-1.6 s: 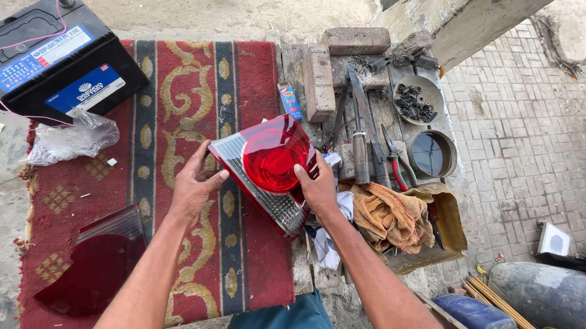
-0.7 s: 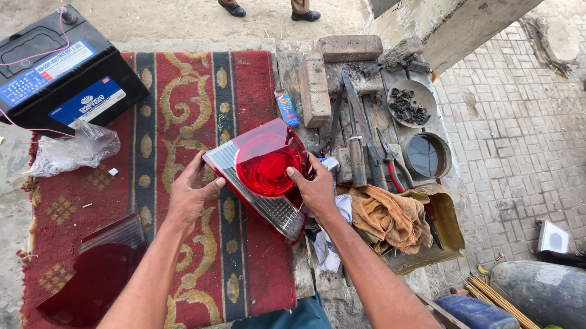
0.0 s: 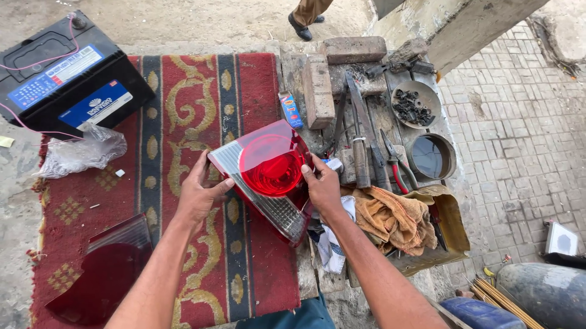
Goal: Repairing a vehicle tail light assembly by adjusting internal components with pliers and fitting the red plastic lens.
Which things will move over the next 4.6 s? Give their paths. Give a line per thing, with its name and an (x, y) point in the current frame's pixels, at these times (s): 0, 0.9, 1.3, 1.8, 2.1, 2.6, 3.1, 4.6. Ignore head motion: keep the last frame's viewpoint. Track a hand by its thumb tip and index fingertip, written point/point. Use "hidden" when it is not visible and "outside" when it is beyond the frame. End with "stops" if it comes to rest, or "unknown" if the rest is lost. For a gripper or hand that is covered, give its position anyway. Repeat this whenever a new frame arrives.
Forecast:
red and clear tail light assembly: (268, 177) (261, 179) (266, 182) (264, 182) (263, 182) (260, 186) (259, 194) (265, 182)
left hand: (233, 182)/(203, 151) (226, 193)/(198, 164) (233, 193)/(203, 164) (230, 194)/(200, 165) (227, 194)/(200, 163) (230, 192)/(195, 154) (284, 203)/(252, 133) (238, 167)/(201, 159)
right hand: (304, 165)/(310, 152) (293, 165)/(302, 150) (300, 169)/(308, 155) (297, 168)/(306, 154) (297, 171)/(303, 165) (290, 176)/(297, 176) (279, 193)/(288, 185) (298, 169)/(299, 145)

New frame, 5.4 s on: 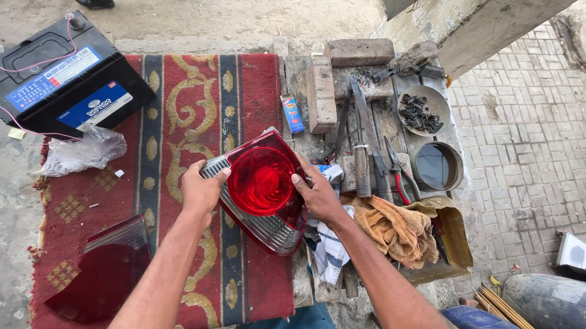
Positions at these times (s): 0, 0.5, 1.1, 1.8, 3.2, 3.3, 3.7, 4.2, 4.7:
left hand: (230, 170)/(206, 162) (229, 171)/(207, 162) (221, 173)/(203, 163) (247, 180)/(219, 154) (249, 173)/(235, 144) (252, 171)/(238, 141) (285, 152)/(253, 135) (288, 155)/(260, 137) (291, 181)/(259, 139)
right hand: (294, 173)/(295, 151) (287, 191)/(297, 158) (278, 187)/(289, 146) (287, 188)/(295, 149) (292, 174)/(293, 146) stops

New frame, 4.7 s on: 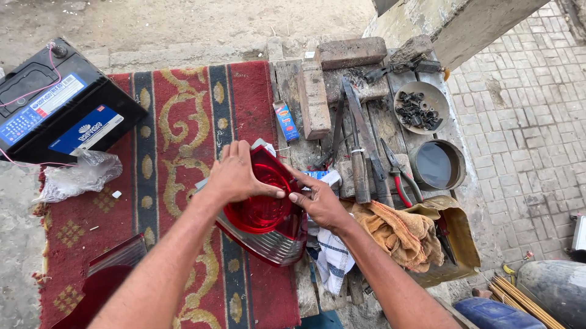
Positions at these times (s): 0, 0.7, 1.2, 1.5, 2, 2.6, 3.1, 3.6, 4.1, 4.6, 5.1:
red and clear tail light assembly: (258, 205) (247, 213) (251, 215) (252, 215) (257, 211) (264, 208) stops
red-handled pliers: (396, 173) (396, 173) (396, 173) (396, 173) (396, 173) (396, 173) (396, 173) (396, 173) (401, 175) (394, 87) (388, 80)
left hand: (285, 195)/(251, 153) (259, 196)/(251, 149) (263, 200)/(256, 152) (265, 199)/(257, 152) (268, 196)/(261, 150) (273, 190)/(267, 151) (273, 189)/(267, 149) (270, 194)/(265, 151) (270, 193)/(265, 149) (272, 191)/(265, 149) (274, 191)/(265, 150)
right hand: (287, 192)/(285, 160) (269, 197)/(260, 165) (275, 202)/(268, 169) (282, 189)/(274, 173) (282, 188)/(278, 172) (291, 187)/(283, 181) (291, 188)/(283, 181) (333, 187)/(329, 174) (396, 181)/(406, 180) (400, 101)/(402, 99) (394, 88)/(398, 89)

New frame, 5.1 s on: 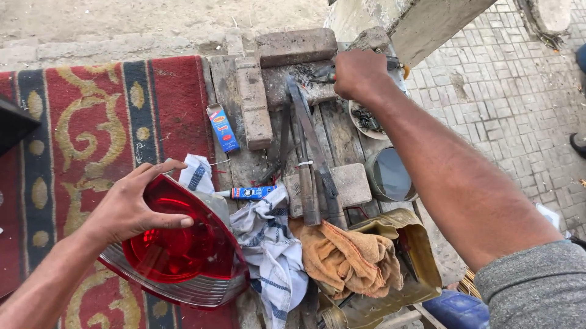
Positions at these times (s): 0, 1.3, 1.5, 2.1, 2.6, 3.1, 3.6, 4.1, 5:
red-handled pliers: (333, 77) (331, 77) (332, 79) (327, 80) (325, 79) (324, 77) (332, 89) (334, 92) (335, 94)
right hand: (340, 87)/(345, 87) (333, 90)/(339, 86) (336, 93)/(343, 87) (335, 92)/(340, 88) (333, 83)/(335, 80) (333, 86)/(336, 86) (338, 97)/(339, 97) (337, 102)/(341, 102) (338, 105)/(339, 101)

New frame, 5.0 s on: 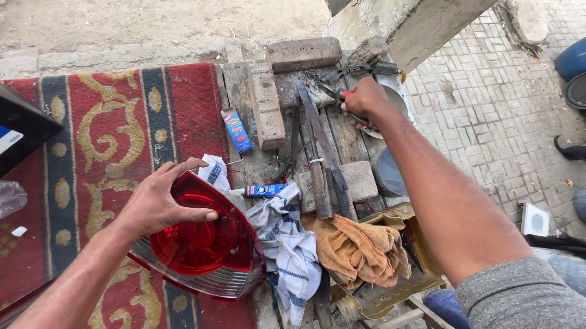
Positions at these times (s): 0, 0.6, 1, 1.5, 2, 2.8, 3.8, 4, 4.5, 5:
red-handled pliers: (342, 98) (341, 100) (340, 100) (340, 101) (341, 101) (342, 102) (338, 109) stops
right hand: (344, 108)/(345, 104) (348, 107)/(344, 107) (348, 110)/(344, 107) (347, 111)/(344, 107) (346, 110)/(345, 107) (347, 110)/(347, 107) (338, 115)/(339, 116) (338, 111)/(345, 114) stops

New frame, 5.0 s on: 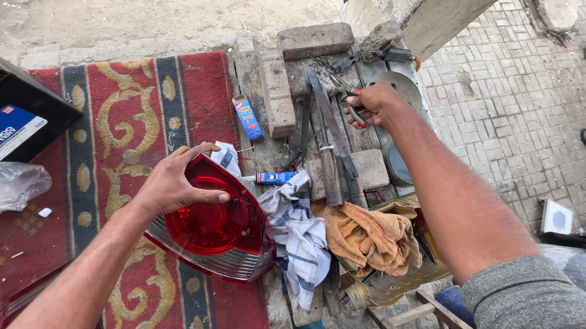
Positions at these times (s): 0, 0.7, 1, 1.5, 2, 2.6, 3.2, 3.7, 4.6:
red and clear tail light assembly: (211, 219) (211, 219) (211, 219) (210, 222) (207, 227) (209, 226) (208, 227) (205, 227) (200, 227)
red-handled pliers: (351, 97) (347, 97) (346, 98) (348, 98) (350, 94) (347, 94) (347, 100) (363, 158) (356, 168)
left hand: (225, 202)/(216, 149) (226, 201)/(217, 148) (226, 201)/(216, 148) (221, 208)/(212, 151) (208, 224)/(201, 159) (207, 225)/(199, 161) (208, 222)/(200, 158) (210, 218)/(201, 156) (208, 215)/(200, 156)
right hand: (348, 99)/(356, 101) (347, 99)/(352, 103) (348, 101)/(349, 105) (348, 100)/(350, 103) (351, 96)/(357, 96) (347, 97)/(353, 98) (349, 105)/(351, 105) (363, 166)/(366, 148) (220, 217)/(229, 202)

